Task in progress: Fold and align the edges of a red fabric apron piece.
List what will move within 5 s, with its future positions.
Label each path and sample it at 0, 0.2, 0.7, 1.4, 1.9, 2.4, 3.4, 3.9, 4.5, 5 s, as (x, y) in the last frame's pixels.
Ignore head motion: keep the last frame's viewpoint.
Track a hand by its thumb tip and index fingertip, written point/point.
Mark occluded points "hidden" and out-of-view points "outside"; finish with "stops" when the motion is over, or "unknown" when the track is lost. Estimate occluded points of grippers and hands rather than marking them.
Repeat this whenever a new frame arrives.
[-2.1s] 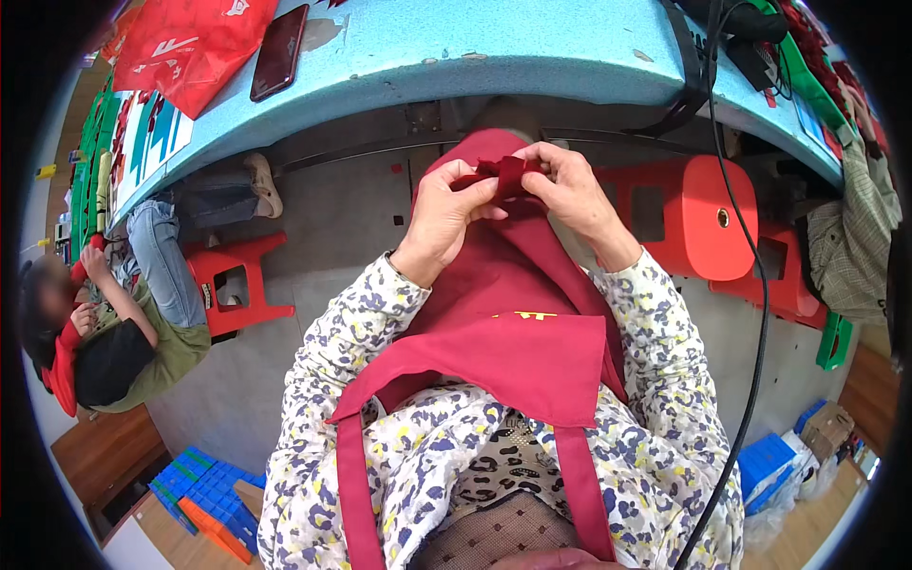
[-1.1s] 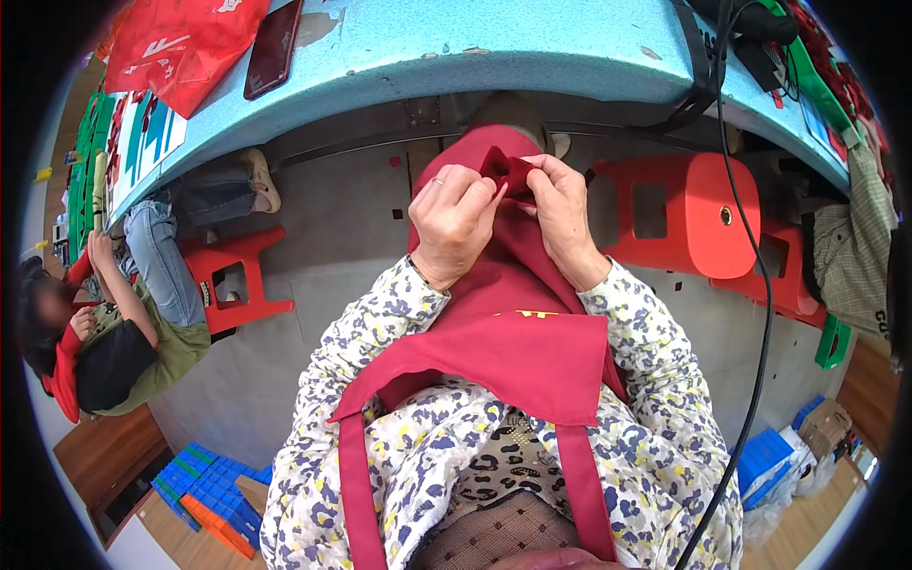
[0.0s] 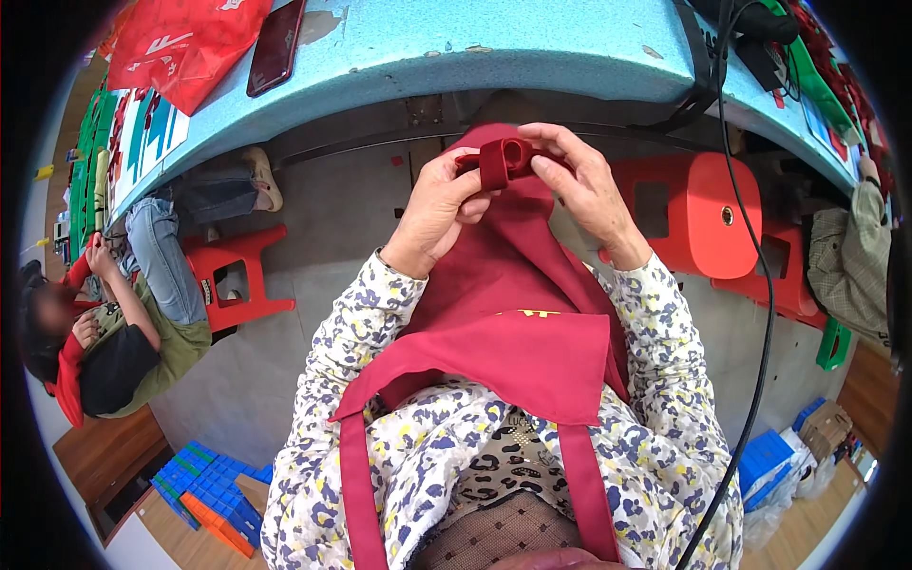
dark red ribbon bow: (499, 162) (503, 162) (507, 168) (479, 187) (490, 180) (508, 165) (461, 178) (489, 171) (554, 153) (550, 147)
left hand: (489, 167)/(498, 155) (496, 168)/(506, 162) (500, 169)/(509, 160) (461, 181)/(481, 173) (472, 173)/(496, 160) (485, 157)/(509, 147) (437, 172)/(452, 165) (458, 170)/(476, 155) (521, 156)/(535, 133) (518, 147)/(531, 117)
right hand: (536, 160)/(521, 133) (551, 157)/(536, 133) (549, 176)/(538, 160) (511, 193)/(505, 183) (526, 192)/(527, 183) (557, 173)/(546, 153) (521, 175)/(505, 160) (543, 161)/(516, 137) (610, 170)/(583, 117) (577, 166)/(560, 105)

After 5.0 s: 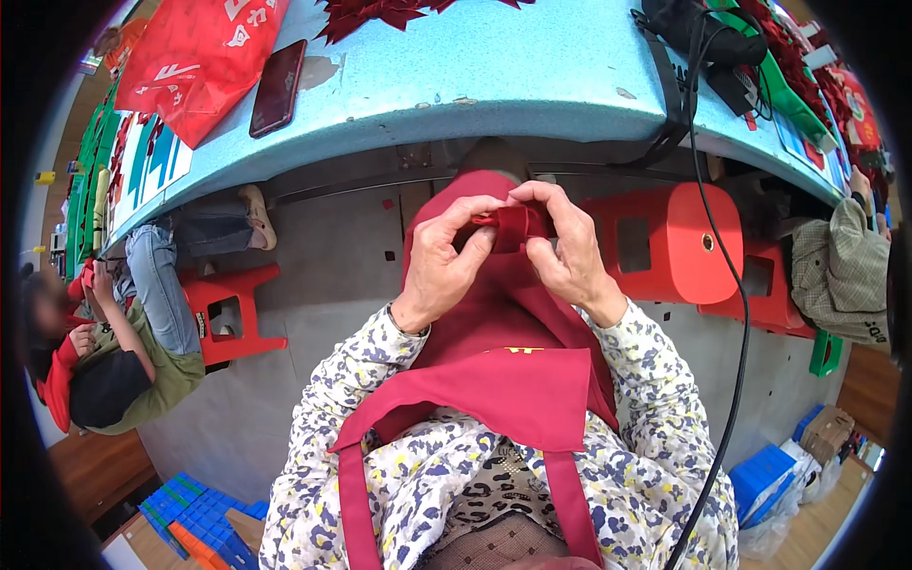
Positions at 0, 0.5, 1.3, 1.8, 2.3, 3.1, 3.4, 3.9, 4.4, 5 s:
dark red ribbon bow: (510, 227) (478, 241) (443, 249) (442, 253) (465, 260) (470, 252) (466, 249) (480, 253) (492, 249) (489, 254)
left hand: (488, 227)/(497, 205) (459, 240)/(459, 232) (426, 255)/(429, 242) (430, 256)/(426, 250) (450, 265)/(445, 258) (463, 253)/(458, 254) (454, 251)/(453, 245) (464, 249)/(470, 241) (475, 246)/(486, 237) (477, 256)/(465, 254)
right hand: (530, 238)/(518, 194) (506, 244)/(477, 216) (468, 251)/(449, 225) (465, 250)/(447, 226) (485, 255)/(474, 250) (489, 245)/(480, 233) (491, 255)/(477, 229) (510, 259)/(493, 228) (518, 250)/(505, 223) (514, 257)/(505, 219)

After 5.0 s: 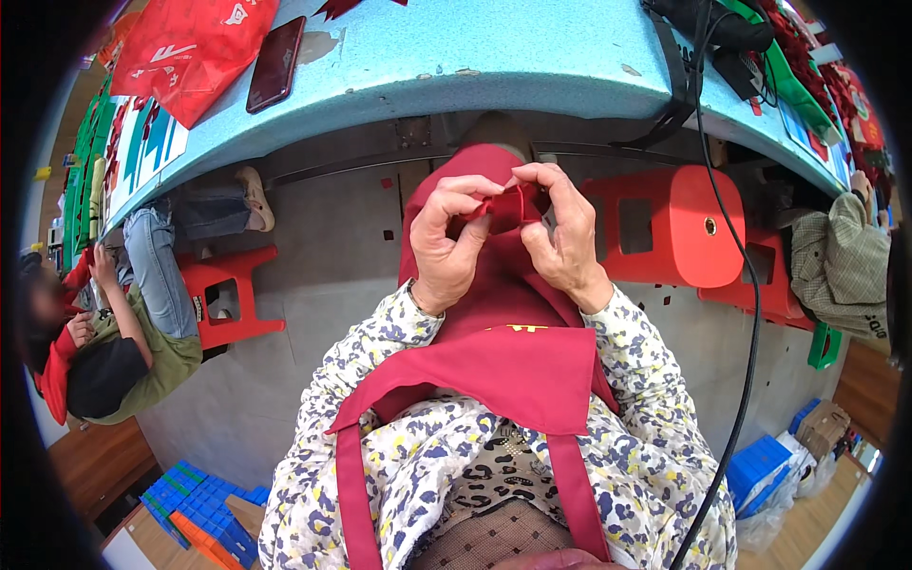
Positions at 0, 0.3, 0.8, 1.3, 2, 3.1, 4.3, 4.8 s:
dark red ribbon bow: (506, 209) (512, 217) (514, 216) (507, 219) (499, 217) (494, 230) (475, 234) (473, 236)
left hand: (492, 212)/(478, 207) (498, 223)/(486, 219) (506, 223)/(490, 221) (493, 224)/(478, 220) (484, 219)/(472, 216) (477, 235)/(470, 233) (457, 224)/(450, 225) (452, 226)/(447, 227)
right hand: (533, 214)/(524, 170) (546, 216)/(528, 182) (538, 211)/(522, 182) (527, 222)/(515, 186) (529, 224)/(511, 188) (512, 234)/(490, 219) (500, 232)/(484, 212) (492, 228)/(486, 207)

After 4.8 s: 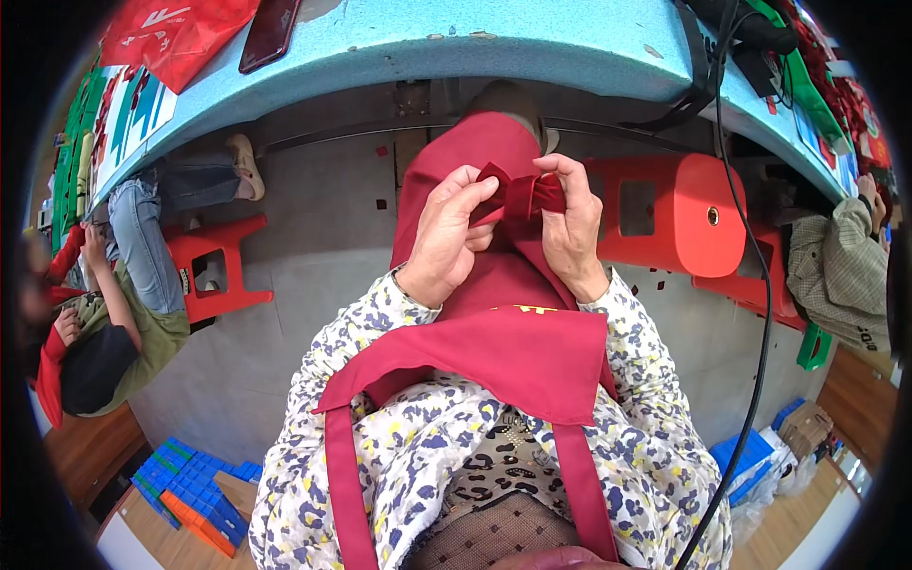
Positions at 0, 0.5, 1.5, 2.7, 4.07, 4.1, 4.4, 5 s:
dark red ribbon bow: (519, 195) (525, 191) (537, 188) (563, 170) (546, 169) (545, 169) (537, 170) (481, 180)
left hand: (492, 180)/(486, 181) (505, 184)/(504, 175) (504, 185)/(495, 177) (528, 189)/(528, 175) (532, 176)/(542, 154) (528, 174)/(540, 152) (516, 172)/(531, 155) (461, 174)/(477, 161)
right hand: (542, 188)/(538, 160) (539, 178)/(523, 177) (556, 180)/(544, 177) (589, 173)/(573, 150) (571, 168)/(561, 133) (567, 169)/(559, 131) (551, 176)/(544, 132) (538, 174)/(528, 140)

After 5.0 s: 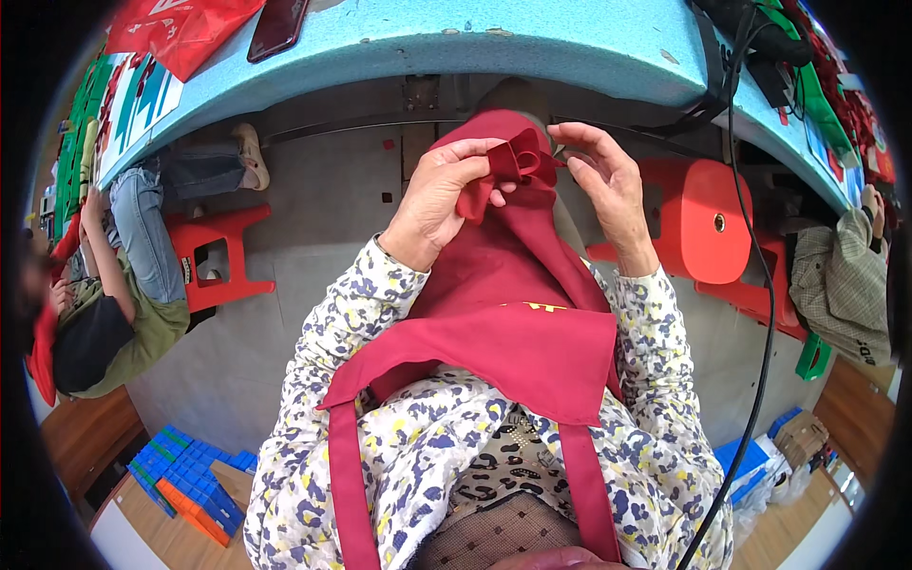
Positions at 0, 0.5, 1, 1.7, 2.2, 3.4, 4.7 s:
dark red ribbon bow: (510, 165) (510, 169) (526, 164) (546, 172) (538, 174) (562, 168) (541, 164)
left hand: (491, 158)/(506, 145) (495, 164)/(511, 151) (508, 157)/(522, 147) (525, 165)/(526, 146) (524, 158)/(524, 142) (546, 186)/(549, 160) (510, 178)/(508, 173)
right hand: (571, 162)/(561, 127) (546, 169)/(533, 141) (557, 163)/(542, 135) (570, 180)/(549, 147) (554, 168)/(544, 163) (577, 154)/(565, 149) (585, 129)/(539, 141)

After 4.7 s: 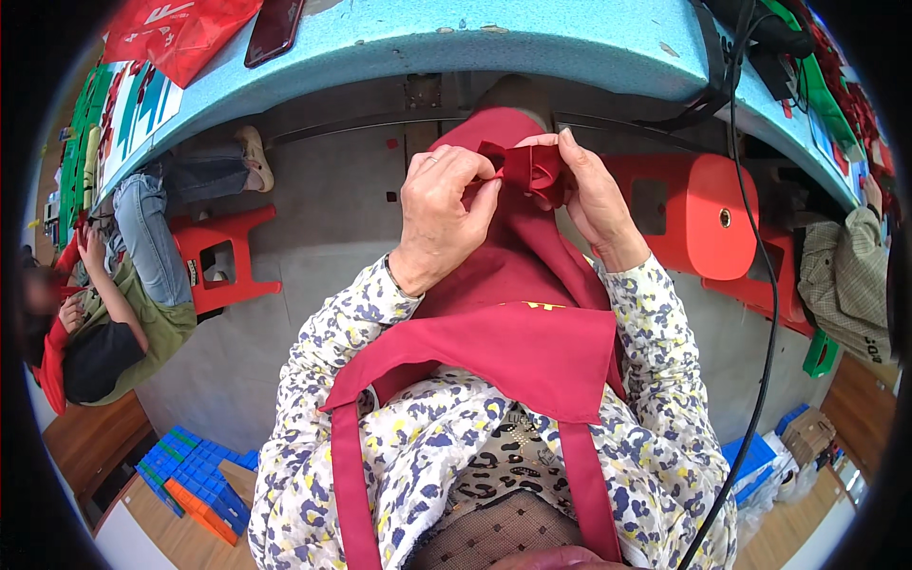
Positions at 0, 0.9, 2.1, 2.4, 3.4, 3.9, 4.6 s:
dark red ribbon bow: (522, 168) (501, 168) (495, 175) (484, 177) (507, 164) (513, 168) (507, 163)
left hand: (491, 183)/(487, 179) (477, 176)/(476, 166) (466, 174)/(463, 159) (458, 176)/(461, 166) (478, 182)/(487, 171) (490, 189)/(494, 177) (482, 180)/(486, 169)
right hand: (566, 130)/(521, 144) (532, 162)/(511, 135) (515, 163)/(508, 151) (503, 174)/(495, 156) (526, 172)/(522, 142) (525, 168)/(527, 157) (540, 160)/(536, 149)

